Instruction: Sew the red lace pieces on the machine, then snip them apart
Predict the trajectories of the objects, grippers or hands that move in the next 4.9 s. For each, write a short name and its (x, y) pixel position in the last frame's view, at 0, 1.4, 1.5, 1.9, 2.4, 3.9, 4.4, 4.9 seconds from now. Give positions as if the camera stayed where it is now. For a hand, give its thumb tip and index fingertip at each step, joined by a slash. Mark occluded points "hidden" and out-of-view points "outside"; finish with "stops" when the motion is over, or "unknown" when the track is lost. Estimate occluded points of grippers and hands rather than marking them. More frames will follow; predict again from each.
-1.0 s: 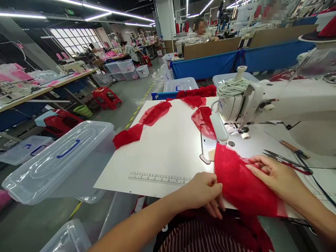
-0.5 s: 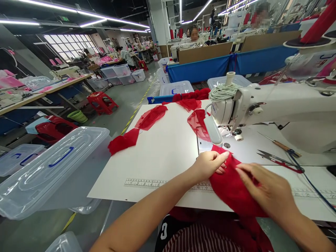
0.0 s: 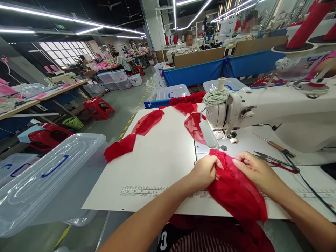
red lace piece: (236, 188) (232, 184) (233, 184) (235, 183) (235, 183) (233, 180) (235, 179) (232, 178)
left hand: (212, 168)/(221, 167) (212, 162)/(210, 165) (212, 162)/(209, 163) (221, 169)/(214, 150) (224, 169)/(215, 150) (221, 165)/(210, 163) (229, 179)/(217, 156) (227, 178)/(215, 153)
right hand: (232, 161)/(237, 166) (225, 162)/(212, 160) (225, 162)/(212, 159) (228, 159)/(216, 159) (228, 158)/(218, 159) (231, 162)/(222, 165) (231, 161)/(221, 163) (233, 159)/(220, 159)

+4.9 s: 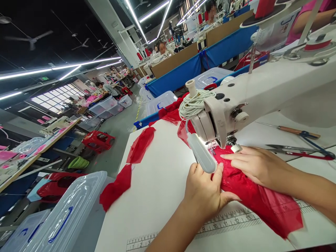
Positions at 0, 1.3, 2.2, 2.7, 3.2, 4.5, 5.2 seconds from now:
red lace piece: (254, 195) (250, 191) (247, 185) (244, 183) (247, 182) (234, 160) (238, 157)
left hand: (247, 201)/(222, 164) (250, 201)/(224, 165) (240, 189)/(219, 161) (237, 191)/(220, 163) (222, 180)/(227, 185) (212, 164)/(210, 169) (222, 165)/(215, 165)
right hand: (246, 165)/(231, 169) (238, 167)/(228, 171) (244, 157)/(226, 165) (233, 160)/(225, 162) (249, 173)/(222, 164) (240, 157)/(234, 155) (241, 151)/(240, 153)

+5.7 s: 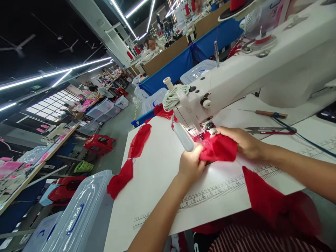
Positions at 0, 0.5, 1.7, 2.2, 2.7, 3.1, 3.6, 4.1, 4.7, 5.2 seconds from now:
red lace piece: (217, 148) (220, 159) (219, 157) (216, 155) (219, 157) (219, 157) (215, 155) (208, 140) (210, 146) (211, 143)
red lace piece: (267, 197) (267, 197) (267, 197) (267, 197) (267, 197) (267, 197) (267, 197) (247, 187) (253, 196) (251, 193)
left hand: (201, 155)/(205, 158) (212, 161)/(211, 157) (222, 174)/(207, 148) (217, 165)/(206, 147) (224, 174)/(207, 151) (220, 171)/(208, 149) (199, 157)/(207, 160) unknown
right hand: (217, 143)/(212, 142) (216, 150)/(218, 156) (214, 150)/(219, 153) (214, 150)/(211, 148) (217, 147)/(219, 154) (213, 147)/(219, 154) (212, 150)/(217, 156) (209, 136)/(207, 143) (212, 146)/(219, 152) (212, 142)/(217, 151)

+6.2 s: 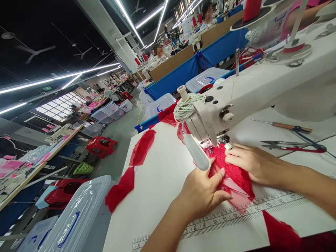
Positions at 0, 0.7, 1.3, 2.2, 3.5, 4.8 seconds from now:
red lace piece: (232, 176) (232, 175) (233, 176) (229, 171) (231, 170) (222, 160)
left hand: (235, 201)/(224, 173) (239, 206)/(225, 170) (243, 208)/(224, 170) (236, 197)/(219, 164) (236, 194)/(219, 163) (206, 162)/(214, 164)
right hand: (231, 163)/(234, 172) (234, 160)/(232, 168) (233, 163)/(230, 168) (230, 159)/(231, 164) unknown

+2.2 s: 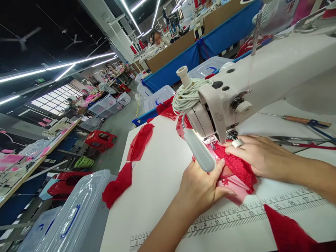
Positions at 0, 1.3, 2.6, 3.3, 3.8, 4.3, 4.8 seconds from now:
red lace piece: (234, 169) (236, 168) (226, 157) (225, 153) (222, 153) (226, 155) (230, 162)
left hand: (242, 198)/(223, 161) (242, 195)/(222, 161) (208, 159)/(217, 161) (214, 161)/(223, 166) (218, 165)/(216, 175) (214, 161)/(216, 175) (250, 204)/(228, 166)

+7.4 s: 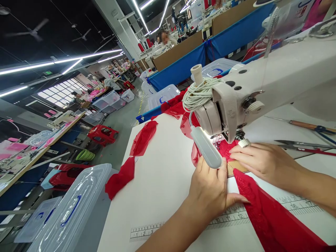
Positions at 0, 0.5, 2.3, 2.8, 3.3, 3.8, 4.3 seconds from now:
left hand: (261, 210)/(225, 159) (263, 209)/(228, 159) (257, 209)/(226, 159) (254, 207)/(226, 163) (255, 208)/(225, 159) (254, 207)/(225, 160) (253, 201)/(225, 158)
right hand: (244, 158)/(232, 159) (237, 160)/(229, 159) unknown

